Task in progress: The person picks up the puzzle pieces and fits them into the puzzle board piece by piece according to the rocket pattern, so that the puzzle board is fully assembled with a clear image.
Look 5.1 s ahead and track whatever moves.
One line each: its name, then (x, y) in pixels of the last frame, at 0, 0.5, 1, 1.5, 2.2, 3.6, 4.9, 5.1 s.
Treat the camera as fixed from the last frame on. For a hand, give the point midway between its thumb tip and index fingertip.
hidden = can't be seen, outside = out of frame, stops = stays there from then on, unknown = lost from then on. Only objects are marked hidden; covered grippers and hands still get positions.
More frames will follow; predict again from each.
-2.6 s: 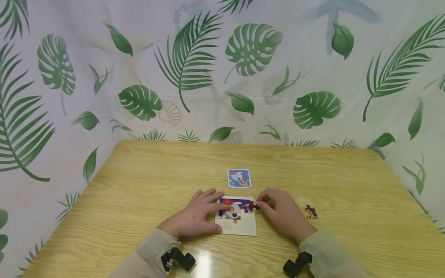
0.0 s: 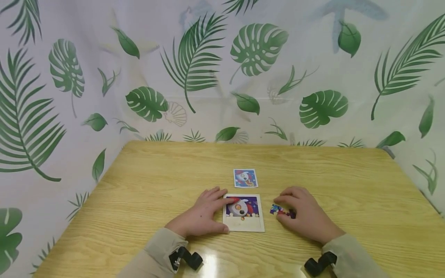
blue and red puzzle piece: (277, 209) (275, 209) (275, 209) (276, 209) (273, 208) (232, 220) stops
right hand: (277, 202) (276, 202) (277, 202) (279, 202) (278, 199) (237, 202) (242, 214) (242, 215)

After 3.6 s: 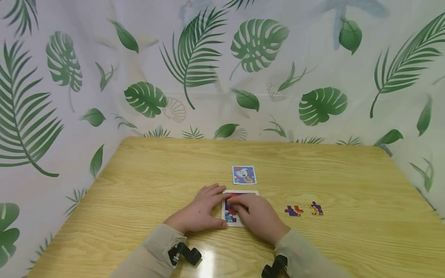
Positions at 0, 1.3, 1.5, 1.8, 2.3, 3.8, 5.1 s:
purple and orange puzzle piece: (294, 210) (294, 210) (294, 210) (294, 210) (294, 210) (293, 212) (244, 219)
right hand: (236, 199) (241, 210) (241, 212) (239, 212) (241, 210) (296, 205) (252, 211)

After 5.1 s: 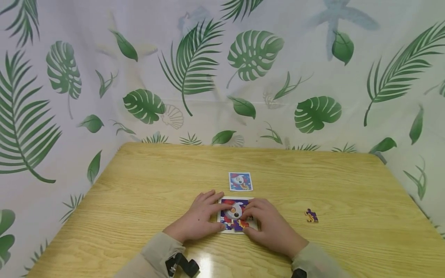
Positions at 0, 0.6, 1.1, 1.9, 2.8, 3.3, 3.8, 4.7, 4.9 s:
purple and yellow puzzle piece: (311, 216) (311, 216) (311, 216) hidden (310, 215) (310, 216) (307, 214) (260, 222) (253, 223)
right hand: (248, 217) (246, 218) (247, 219) (277, 206) (310, 209) (310, 209) (307, 209) (264, 215) (258, 215)

